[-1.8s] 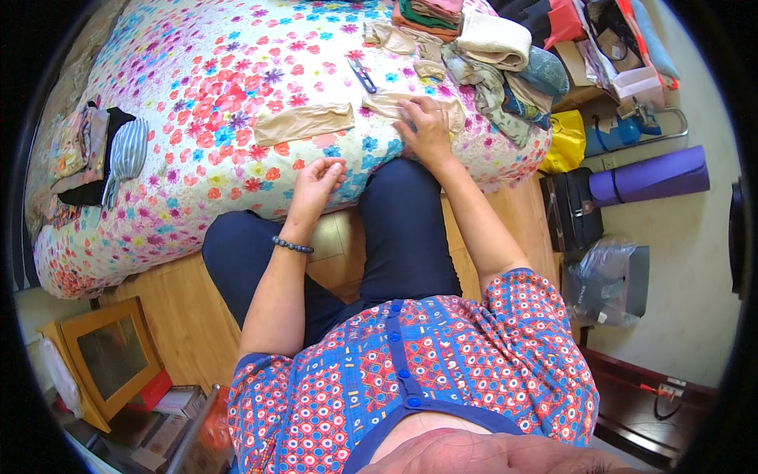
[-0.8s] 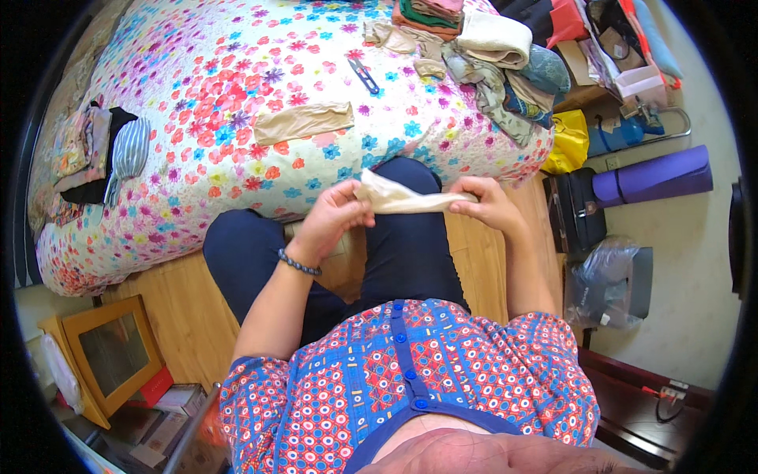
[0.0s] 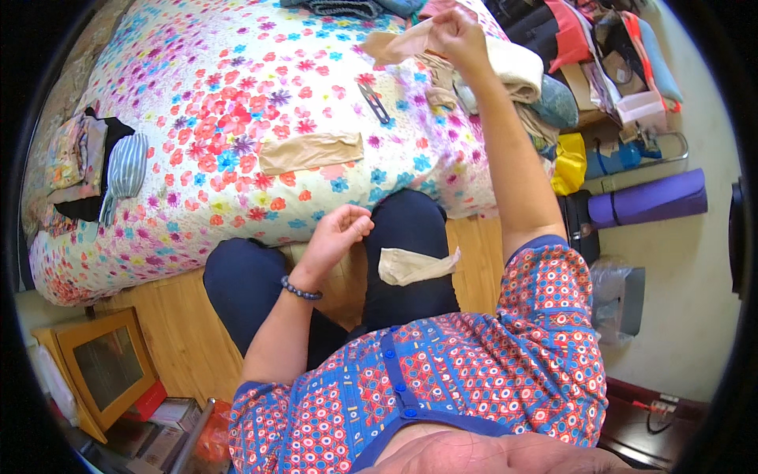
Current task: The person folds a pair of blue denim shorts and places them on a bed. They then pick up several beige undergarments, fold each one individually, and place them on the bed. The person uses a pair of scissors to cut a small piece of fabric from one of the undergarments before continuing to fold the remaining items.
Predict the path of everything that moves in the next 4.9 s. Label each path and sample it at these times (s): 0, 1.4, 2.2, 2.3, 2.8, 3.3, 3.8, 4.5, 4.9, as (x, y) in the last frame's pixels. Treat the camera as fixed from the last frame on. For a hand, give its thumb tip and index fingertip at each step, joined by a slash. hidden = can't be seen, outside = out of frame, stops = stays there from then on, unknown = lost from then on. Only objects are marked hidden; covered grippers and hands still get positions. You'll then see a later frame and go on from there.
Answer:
pale beige sheer sock: (415, 267) (415, 267) (414, 249) (410, 248) (416, 243) (409, 242) stops
beige sheer sock: (397, 45) (416, 278) stops
left hand: (366, 217)/(369, 215) (363, 273)/(368, 278) (357, 225)/(359, 219) (356, 227)/(357, 222) (362, 228)/(361, 225) (377, 270)/(370, 270) (361, 261)/(363, 256) (359, 258)/(354, 256) (361, 264)/(358, 264)
right hand: (429, 27)/(429, 22) (456, 270)/(454, 252) (472, 225)/(474, 221) (456, 229)/(455, 221) (461, 232)/(459, 232) (438, 258)/(437, 255) (457, 249)/(454, 247) (452, 247)/(449, 248) (446, 249)/(445, 250)

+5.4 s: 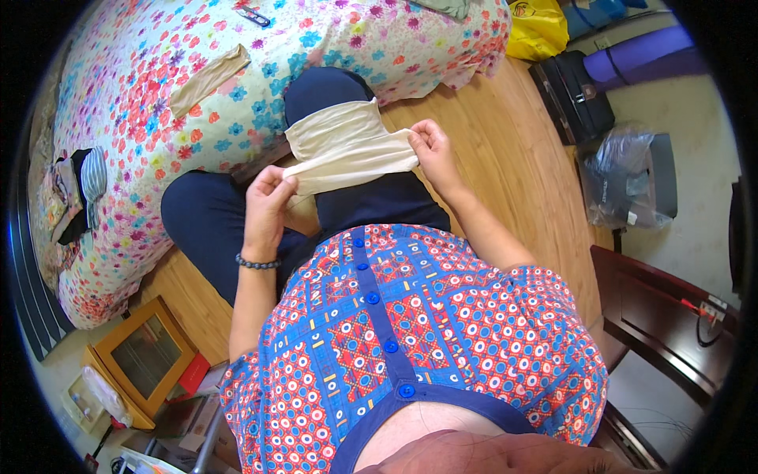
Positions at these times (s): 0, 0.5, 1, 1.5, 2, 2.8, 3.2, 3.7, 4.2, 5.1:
pale beige sheer sock: (334, 124) (334, 124) (334, 129) (334, 133) (323, 148) (323, 149) (323, 150) (333, 152) (348, 142) (326, 129)
beige sheer sock: (353, 164) (363, 172) (340, 127) (338, 129) (343, 131) (345, 139) (349, 139) (353, 142) (338, 18) (319, 17)
wrinkled tan sheer sock: hidden hidden hidden hidden hidden hidden hidden outside outside (309, 63)
left hand: (297, 180)/(294, 182) (309, 195)/(322, 192) (287, 145)/(295, 136) (306, 141)/(302, 131) (310, 77)/(310, 64) (343, 188)/(342, 187) (345, 192)/(345, 192) (352, 194)/(353, 193) (356, 200)/(356, 202) (265, 123)/(292, 86)
right hand: (407, 135)/(408, 137) (411, 131)/(411, 133) (401, 87)/(403, 89) (379, 103)/(382, 104) (378, 180)/(387, 180) (378, 194)/(384, 201) (380, 174)/(391, 174) (341, 97)/(336, 82) outside (333, 11)/outside

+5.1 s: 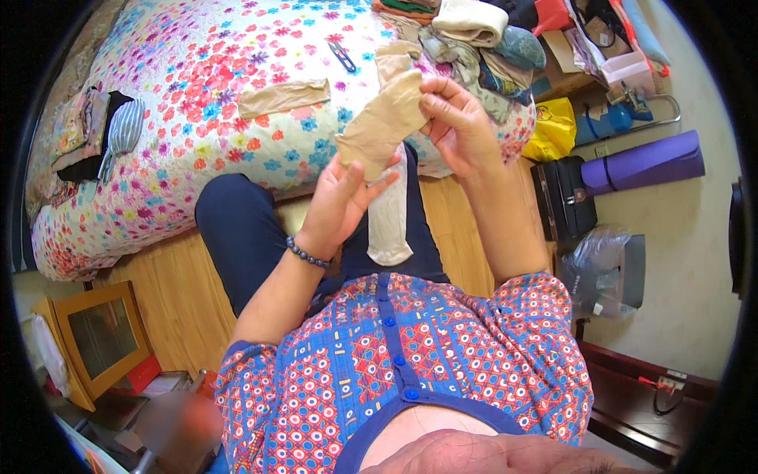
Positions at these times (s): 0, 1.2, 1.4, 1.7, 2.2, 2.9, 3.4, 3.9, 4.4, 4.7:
wrinkled tan sheer sock: (381, 124) (364, 189) (366, 190) (390, 196) (392, 186) (338, 95) (338, 95) (338, 95) (324, 101) (350, 64)
small bunched beige sock: (394, 50) (394, 50) (394, 50) (394, 50) (394, 50) (394, 50) (418, 35) (382, 40) (372, 37) (372, 37)
left hand: (350, 160)/(367, 138) (313, 184)/(331, 181) (310, 186)/(324, 182) (382, 404)/(407, 394) (398, 413)/(405, 388) (306, 144)/(313, 138) (302, 117)/(309, 116) (268, 102)/(275, 98) (218, 107)/(214, 104) (242, 110)/(232, 115)
right hand: (428, 96)/(425, 85) (415, 176)/(416, 174) (419, 175)/(420, 172) (428, 178)/(429, 175) (428, 168)/(428, 164) (398, 77)/(398, 74) (418, 45)/(422, 42) (389, 40)/(393, 36) (337, 89)/(342, 81) (367, 55)/(368, 55)

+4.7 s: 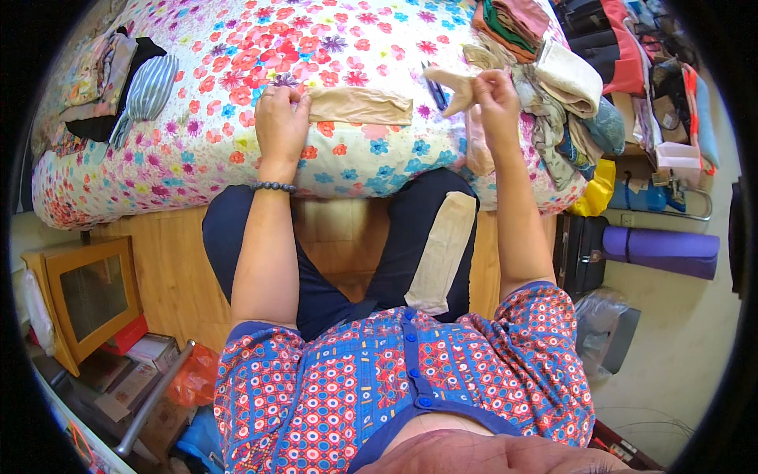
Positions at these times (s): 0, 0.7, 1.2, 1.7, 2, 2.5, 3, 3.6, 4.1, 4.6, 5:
wrinkled tan sheer sock: (454, 88) (398, 78) stops
tan sheer sock: (353, 105) (338, 104) (345, 195) (357, 245) (323, 258) (351, 274) (365, 290) (279, 290) (276, 285) (279, 280) (287, 280)
left hand: (305, 94)/(291, 96) (343, 121)/(340, 119) (342, 186)/(346, 179) (344, 239)/(342, 218) (318, 220)/(296, 197) (336, 250)/(342, 236) (309, 289)/(373, 258) (232, 289)/(231, 280) (237, 292)/(239, 279) (241, 292)/(243, 281) (246, 284)/(247, 270)
right hand: (473, 81)/(474, 81) (389, 115)/(378, 111) (357, 181)/(356, 184) (364, 224)/(368, 216) (335, 270)/(337, 262) (362, 249)/(356, 256) (374, 225)/(355, 236) (369, 223)/(361, 227) (318, 249)/(311, 246) (369, 441)/(344, 450) outside

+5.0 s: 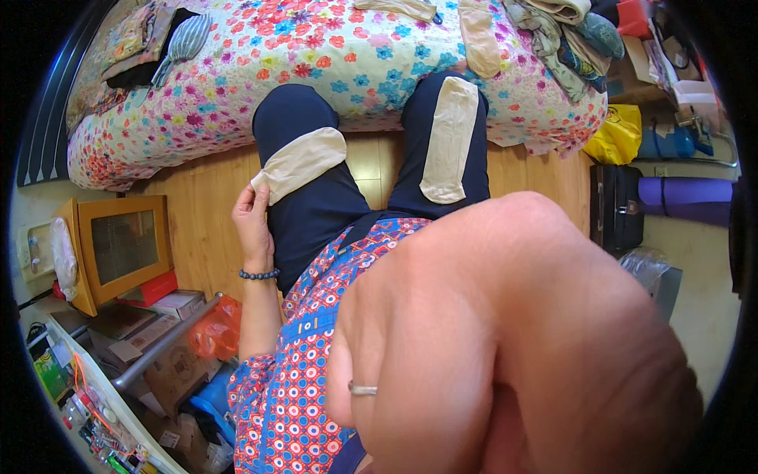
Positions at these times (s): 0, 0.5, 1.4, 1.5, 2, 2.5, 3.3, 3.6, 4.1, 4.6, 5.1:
wrinkled tan sheer sock: (397, 6) (397, 6) (397, 6) (397, 6) (397, 6) (397, 6) (396, 4) outside outside (373, 43) (361, 18)
tan sheer sock: (301, 162) (302, 161) (302, 159) (298, 162) (301, 161) (301, 160) (293, 134) outside (361, 46) stops
left hand: (263, 185)/(265, 175) (263, 182)/(265, 172) (264, 183)/(266, 173) (262, 183)/(266, 175) (259, 186)/(262, 177) (254, 183)/(255, 174) (265, 125)/(265, 113) (294, 6)/outside (381, 61)/(394, 76) (345, 40)/(367, 41) (319, 20)/(327, 18)
right hand: (460, 458)/outside (523, 434)/(534, 465) (654, 409)/(600, 459) (653, 409)/outside outside/(294, 472) (640, 435)/(596, 462) (427, 36)/(424, 33) outside outside (391, 63)/(383, 58) (364, 46)/(356, 38)

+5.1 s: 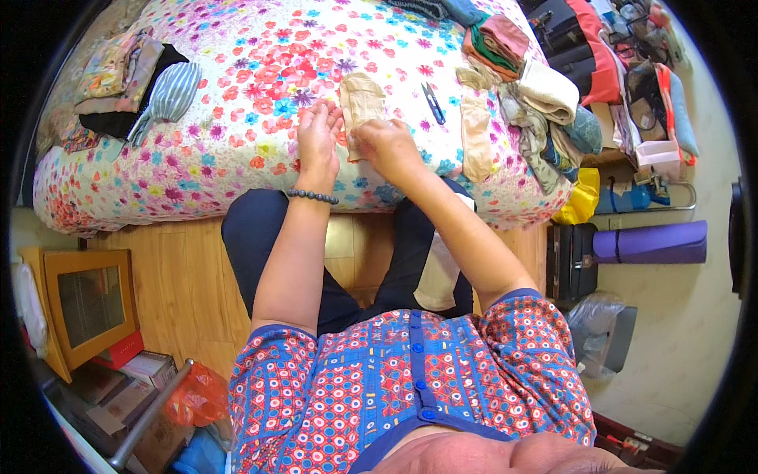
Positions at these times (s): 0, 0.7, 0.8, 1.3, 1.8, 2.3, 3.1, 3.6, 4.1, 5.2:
pale beige sheer sock: (439, 268) (439, 268) (439, 268) (439, 268) (439, 268) (439, 268) (435, 248) (436, 257) (434, 255) (441, 245)
beige sheer sock: (475, 137) (475, 137) (484, 144) (620, 289) (514, 273) (597, 338) (472, 283) (472, 292) (467, 283) (481, 277)
left hand: (320, 102)/(326, 98) (355, 127)/(362, 123) (373, 140)/(380, 137) (440, 198)/(448, 193) (459, 277)/(458, 275) (427, 244)/(429, 246) (416, 273)/(416, 269) (422, 201)/(423, 187) (412, 205)/(408, 203) (413, 278)/(416, 251)
right hand: (366, 144)/(359, 134) (487, 158)/(490, 155) (475, 163)/(483, 163) (566, 229)/(559, 216) (486, 199)/(479, 199) (550, 236)/(550, 224) (453, 201)/(452, 180) (461, 282)/(464, 279) (458, 287)/(466, 284) (458, 249)/(468, 228)

